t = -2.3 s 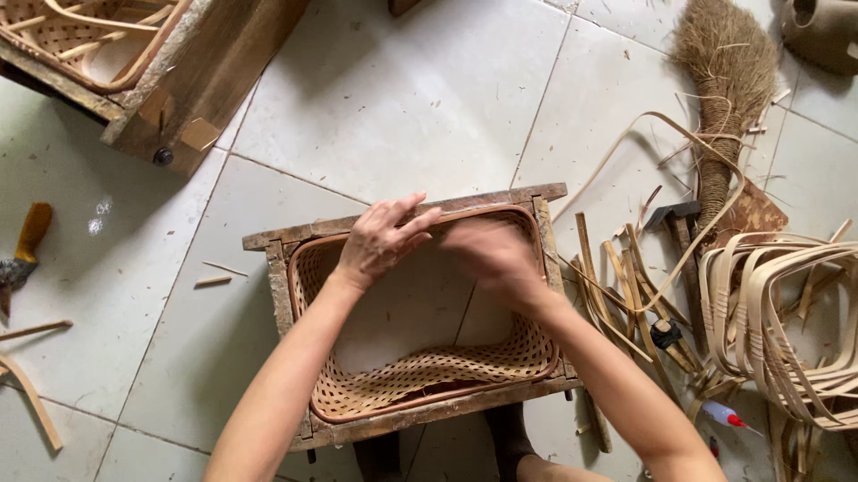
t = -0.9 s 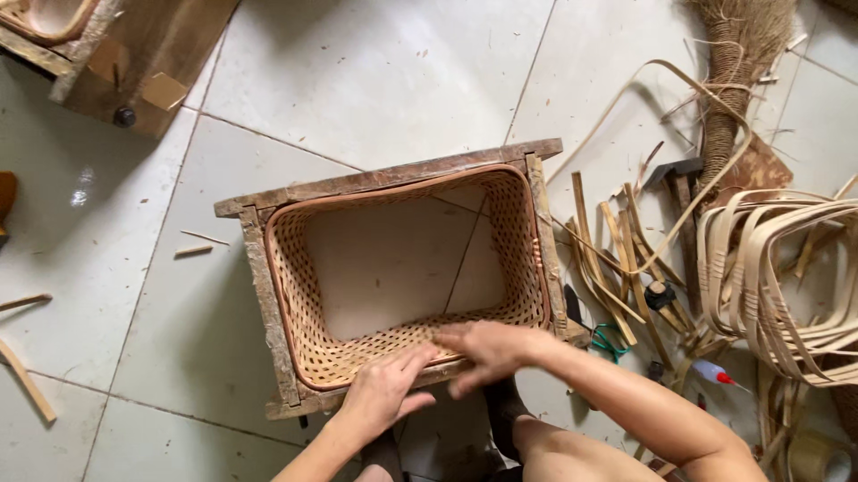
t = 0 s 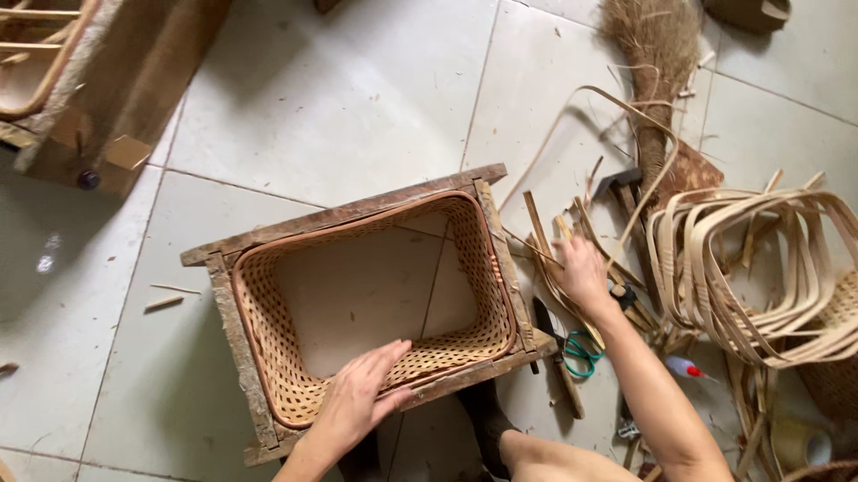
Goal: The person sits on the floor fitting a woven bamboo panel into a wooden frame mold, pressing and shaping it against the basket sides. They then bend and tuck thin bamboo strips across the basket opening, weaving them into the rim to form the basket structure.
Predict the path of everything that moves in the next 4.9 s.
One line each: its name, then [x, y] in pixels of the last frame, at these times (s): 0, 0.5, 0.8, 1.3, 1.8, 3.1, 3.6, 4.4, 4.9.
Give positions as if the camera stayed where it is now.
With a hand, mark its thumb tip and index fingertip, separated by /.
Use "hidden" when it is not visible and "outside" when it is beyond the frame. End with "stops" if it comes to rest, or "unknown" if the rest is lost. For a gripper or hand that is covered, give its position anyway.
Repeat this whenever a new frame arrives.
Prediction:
thin bent bamboo strip: [635, 111] [594, 115] [334, 83] [351, 219] [366, 215] [380, 221] [381, 348] [403, 345] [430, 336]
left hand: [407, 394]/[404, 344] [416, 329]/[420, 294] [446, 309]/[465, 290] [448, 336]/[454, 335] [417, 346]/[424, 337] [347, 239]/[353, 248] [332, 375]/[328, 362] [389, 352]/[395, 344] [406, 342]/[408, 336]
right hand: [548, 256]/[554, 241] [663, 223]/[656, 237] [616, 220]/[591, 225] [441, 201]/[441, 194] [445, 188]/[453, 183] [469, 286]/[459, 263] [415, 334]/[404, 327] [434, 345]/[424, 342] [475, 325]/[486, 323]

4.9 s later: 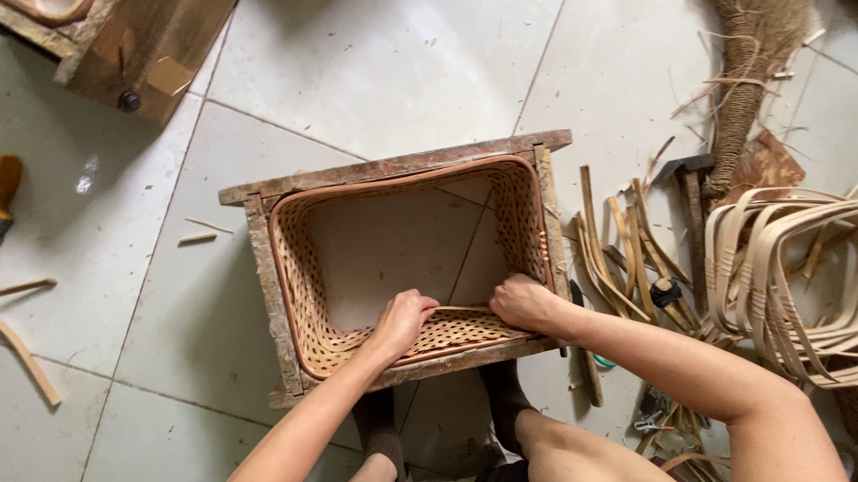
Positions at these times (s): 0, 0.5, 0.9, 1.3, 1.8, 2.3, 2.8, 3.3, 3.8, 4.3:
thin bent bamboo strip: hidden hidden hidden outside [759, 18] [459, 49] [429, 118] [430, 98] [416, 110] [418, 110]
left hand: [432, 311]/[435, 305] [435, 332]/[433, 330] [425, 365]/[431, 353] [416, 358]/[425, 340] [487, 317]/[482, 264] [317, 251]/[308, 199] [348, 346]/[348, 330] [344, 349]/[335, 336] [354, 374]/[338, 334] [358, 371]/[336, 346]
right hand: [503, 303]/[515, 303] [487, 306]/[491, 304] [742, 304]/[741, 291] [825, 349]/[835, 350] [616, 291]/[617, 290] [475, 334]/[427, 307] [439, 352]/[396, 322] [413, 347]/[378, 334] [402, 349]/[383, 336] [400, 348]/[383, 338]

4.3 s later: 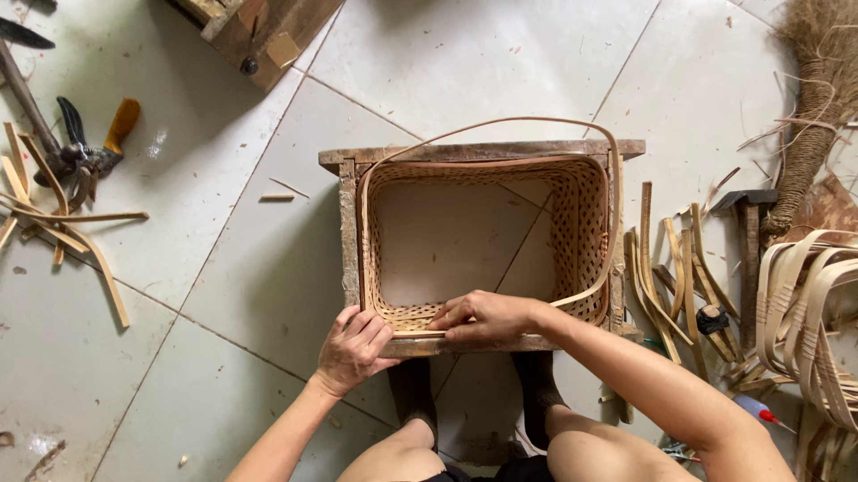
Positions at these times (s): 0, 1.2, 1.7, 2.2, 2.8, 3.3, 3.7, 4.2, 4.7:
thin bent bamboo strip: [499, 119] [495, 118] [487, 129] [487, 131] [488, 134] [496, 127] [504, 121] [497, 127] [494, 128]
left hand: [402, 355]/[387, 327] [391, 370]/[385, 334] [393, 369]/[387, 334] [393, 369]/[384, 334] [392, 369]/[384, 334] [403, 353]/[393, 322] [407, 345]/[394, 320] [410, 347]/[393, 321] [412, 352]/[392, 324]
right hand: [449, 338]/[432, 327] [604, 210]/[609, 212] [525, 315]/[521, 298] [502, 342]/[495, 331] [596, 346]/[578, 318] [594, 336]/[584, 316] [576, 334]/[586, 303] [476, 311]/[476, 287] [384, 224]/[387, 212]

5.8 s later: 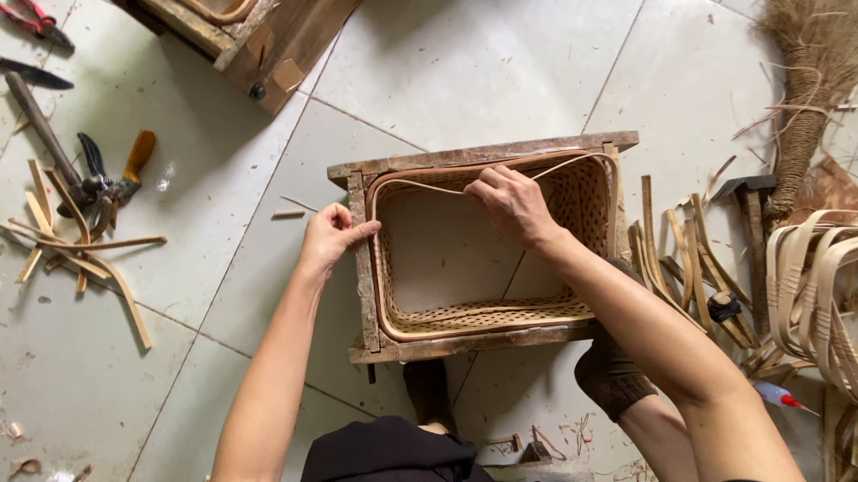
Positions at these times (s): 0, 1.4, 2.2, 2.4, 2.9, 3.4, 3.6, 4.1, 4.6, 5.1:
thin bent bamboo strip: [483, 193] [486, 169] [490, 198] [492, 211] [504, 197] [513, 193] [507, 199] [503, 202] [492, 210] [491, 215]
left hand: [379, 224]/[349, 224] [492, 168]/[494, 166] [493, 203]/[493, 201] [488, 214]/[486, 212] [513, 200]/[500, 200] [511, 197]/[504, 200] [505, 207]/[500, 205] [502, 210]/[497, 207] [513, 212]/[492, 144] [517, 209]/[490, 155]
right hand: [474, 190]/[472, 188] [628, 241]/[629, 226] [613, 222]/[618, 217] [610, 225]/[610, 221] [609, 229]/[620, 228] [634, 216]/[641, 187] [591, 168]/[595, 142] [595, 165]/[589, 147] [481, 348]/[488, 335] [474, 355]/[484, 342]

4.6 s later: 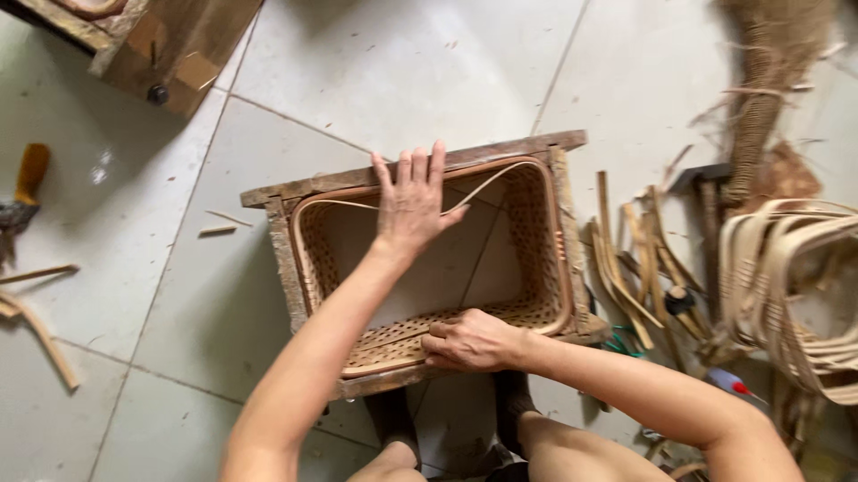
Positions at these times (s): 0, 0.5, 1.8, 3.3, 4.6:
thin bent bamboo strip: [440, 214] [438, 219] [443, 210] [434, 206] [446, 188]
left hand: [463, 214]/[435, 143] [467, 211]/[433, 154] [473, 197]/[435, 158] [466, 346]/[461, 338] [478, 184]/[443, 147]
right hand: [434, 361]/[441, 346] [427, 370]/[438, 353] [407, 368]/[420, 354] [550, 320]/[558, 318] [433, 337]/[448, 332]

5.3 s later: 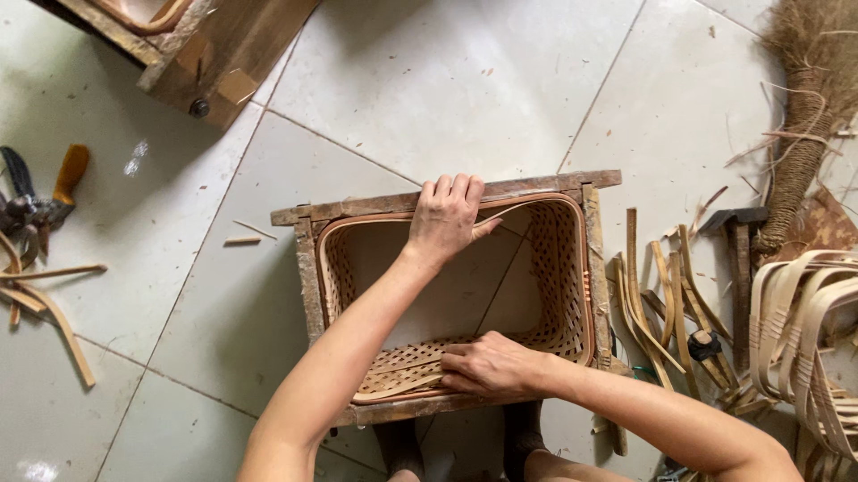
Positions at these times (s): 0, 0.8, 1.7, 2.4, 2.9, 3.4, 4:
wooden frame mold: [453, 300] [453, 300] [453, 300] [453, 300] [453, 300] [453, 300] [394, 259]
woven bamboo basket panel: [454, 300] [454, 300] [454, 300] [454, 300] [454, 300] [454, 300] [391, 259]
thin bent bamboo strip: [472, 226] [482, 226] [452, 219] [485, 216] [477, 203] [499, 224] [499, 224]
left hand: [498, 220]/[469, 184] [479, 225]/[469, 221] [462, 375]/[471, 352] [512, 217]/[482, 172] [507, 213]/[483, 179] [475, 336]/[447, 261] [336, 364]/[345, 298]
right hand: [447, 375]/[459, 364] [560, 204]/[555, 191] [334, 287]/[350, 287] [306, 300]/[332, 289] [312, 302]/[334, 295] [580, 335]/[576, 311] [518, 386]/[516, 361]

